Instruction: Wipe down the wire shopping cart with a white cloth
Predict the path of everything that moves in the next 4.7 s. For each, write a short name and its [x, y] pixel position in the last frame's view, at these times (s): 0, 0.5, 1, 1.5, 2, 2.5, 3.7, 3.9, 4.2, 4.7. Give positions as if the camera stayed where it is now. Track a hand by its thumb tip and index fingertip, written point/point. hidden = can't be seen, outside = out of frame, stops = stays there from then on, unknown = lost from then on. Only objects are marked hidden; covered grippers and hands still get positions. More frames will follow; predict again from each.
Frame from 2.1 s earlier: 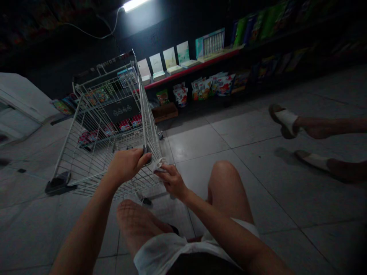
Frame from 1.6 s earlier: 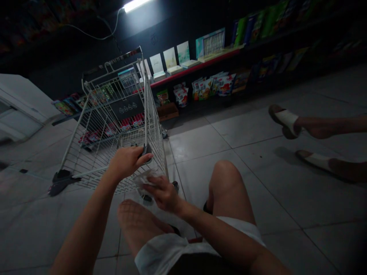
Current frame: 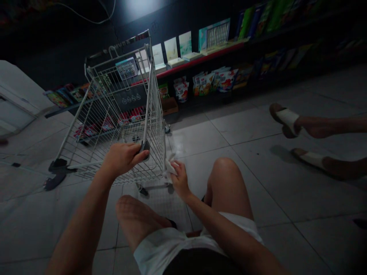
wire shopping cart: [119, 121] [118, 122] [116, 122] [113, 125] [113, 122] [115, 125] [117, 121] stops
white cloth: [171, 165] [160, 163] [148, 158] [132, 117] [123, 130] [142, 160] [146, 167] [144, 173] [124, 136] [133, 133]
left hand: [147, 152]/[135, 160] [134, 153]/[127, 162] [129, 151]/[127, 159] [135, 156]/[128, 160] [116, 164]/[113, 171] [116, 150]/[114, 151] [119, 149]/[118, 150] [119, 148]/[118, 150] [117, 149]/[118, 150] [111, 157]/[111, 158]
right hand: [173, 175]/[168, 164] [163, 169]/[154, 160] [152, 168]/[142, 162] [140, 127]/[128, 124] [130, 143]/[118, 135] [143, 178]/[136, 164] [145, 181]/[141, 166] [143, 173]/[142, 159] [129, 157]/[120, 140] [134, 155]/[126, 137]

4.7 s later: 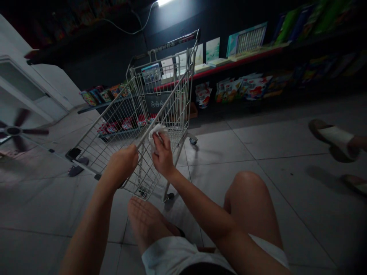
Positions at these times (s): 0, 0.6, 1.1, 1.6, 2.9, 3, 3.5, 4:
wire shopping cart: [144, 122] [153, 126] [155, 123] [155, 123] [152, 122] stops
white cloth: [157, 134] [148, 136] [171, 178] [165, 155] [150, 124] [159, 115] [176, 157] [162, 140]
left hand: [136, 154]/[135, 154] [139, 145]/[136, 153] [142, 142]/[141, 152] [143, 141]/[141, 152] [154, 141]/[147, 143] [162, 141]/[150, 140] [165, 143]/[149, 141] [161, 143]/[147, 142]
right hand: [155, 155]/[150, 137] [151, 154]/[141, 137] [171, 186]/[168, 173] [159, 153]/[163, 139] [151, 142]/[142, 129] [164, 130]/[154, 115] [173, 167]/[171, 152] [160, 158]/[155, 142]

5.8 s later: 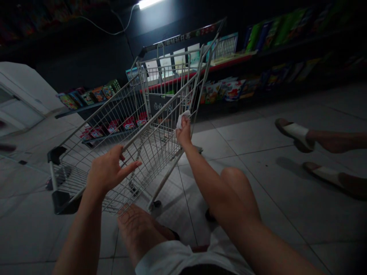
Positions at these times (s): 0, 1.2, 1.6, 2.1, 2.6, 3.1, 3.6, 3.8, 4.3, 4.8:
wire shopping cart: [140, 134] [139, 133] [136, 135] [134, 135] [136, 135] [137, 132] [135, 134] [135, 133] [133, 134] [127, 137]
white cloth: hidden [170, 109] [148, 116] [162, 126] [167, 136] [179, 134] [178, 151] [181, 115] [135, 159] [163, 153]
left hand: [139, 161]/[125, 154] [134, 129]/[134, 143] [136, 133]/[133, 146] [143, 135]/[131, 144] [143, 135]/[135, 141] [146, 116]/[148, 132] [146, 117]/[148, 134] [138, 112]/[147, 132] [136, 111]/[148, 130] unknown

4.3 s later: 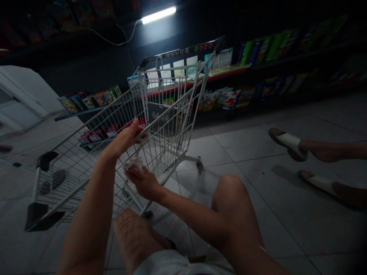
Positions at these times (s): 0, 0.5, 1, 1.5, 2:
wire shopping cart: [134, 140] [128, 143] [122, 146] [117, 146] [118, 145]
white cloth: [134, 164] [161, 159] [156, 117] [165, 127] [188, 76]
right hand: [136, 179]/[124, 171] [167, 165]/[157, 162] [161, 129]/[149, 114] [170, 137]/[161, 122] [185, 97]/[178, 74]

